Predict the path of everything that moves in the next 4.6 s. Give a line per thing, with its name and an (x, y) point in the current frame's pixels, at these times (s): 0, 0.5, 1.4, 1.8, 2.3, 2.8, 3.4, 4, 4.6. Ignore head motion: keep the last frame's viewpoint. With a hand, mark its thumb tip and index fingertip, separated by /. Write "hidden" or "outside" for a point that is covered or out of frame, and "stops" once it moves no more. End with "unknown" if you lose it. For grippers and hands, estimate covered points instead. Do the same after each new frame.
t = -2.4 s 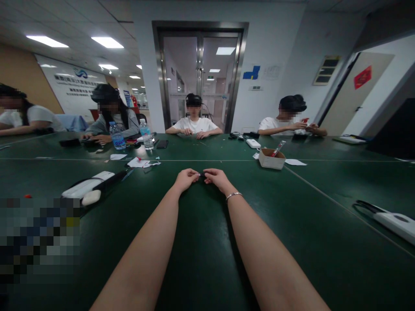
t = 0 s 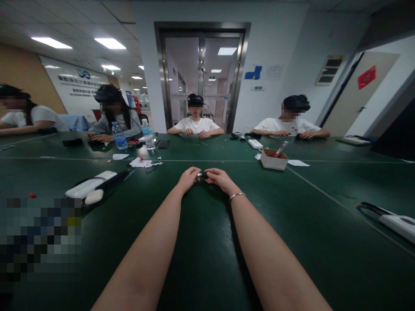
right hand: (209, 175)/(207, 172) (209, 175)/(207, 172) (210, 174)/(207, 172) (209, 174)/(207, 172) (209, 174)/(207, 172) (209, 174)/(207, 172) (209, 174)/(207, 172) (209, 175)/(207, 172) (205, 183)/(208, 177)

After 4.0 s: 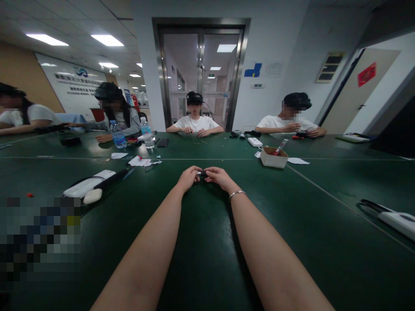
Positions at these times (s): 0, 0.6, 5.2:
left hand: (199, 171)/(204, 171) (204, 170)/(203, 172) (210, 175)/(208, 174)
right hand: (208, 173)/(207, 171) (204, 181)/(207, 176) (260, 184)/(258, 178)

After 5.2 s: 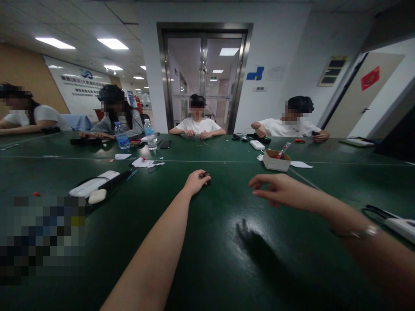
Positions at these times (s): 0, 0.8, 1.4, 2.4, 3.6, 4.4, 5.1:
left hand: (212, 178)/(211, 176) (207, 173)/(207, 171) (203, 170)/(202, 171) (203, 169)/(201, 174) (202, 168)/(200, 176) (201, 168)/(200, 178) (200, 169)/(198, 180)
right hand: (263, 188)/(261, 181) (211, 173)/(210, 170) (211, 173)/(211, 170) (210, 174)/(210, 169) stops

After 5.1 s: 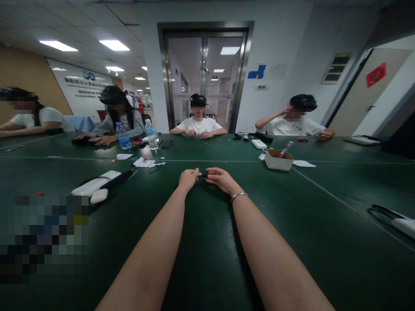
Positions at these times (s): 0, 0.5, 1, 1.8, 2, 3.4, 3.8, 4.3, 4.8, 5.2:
left hand: (201, 168)/(199, 180) (203, 168)/(201, 178) (206, 170)/(204, 171) stops

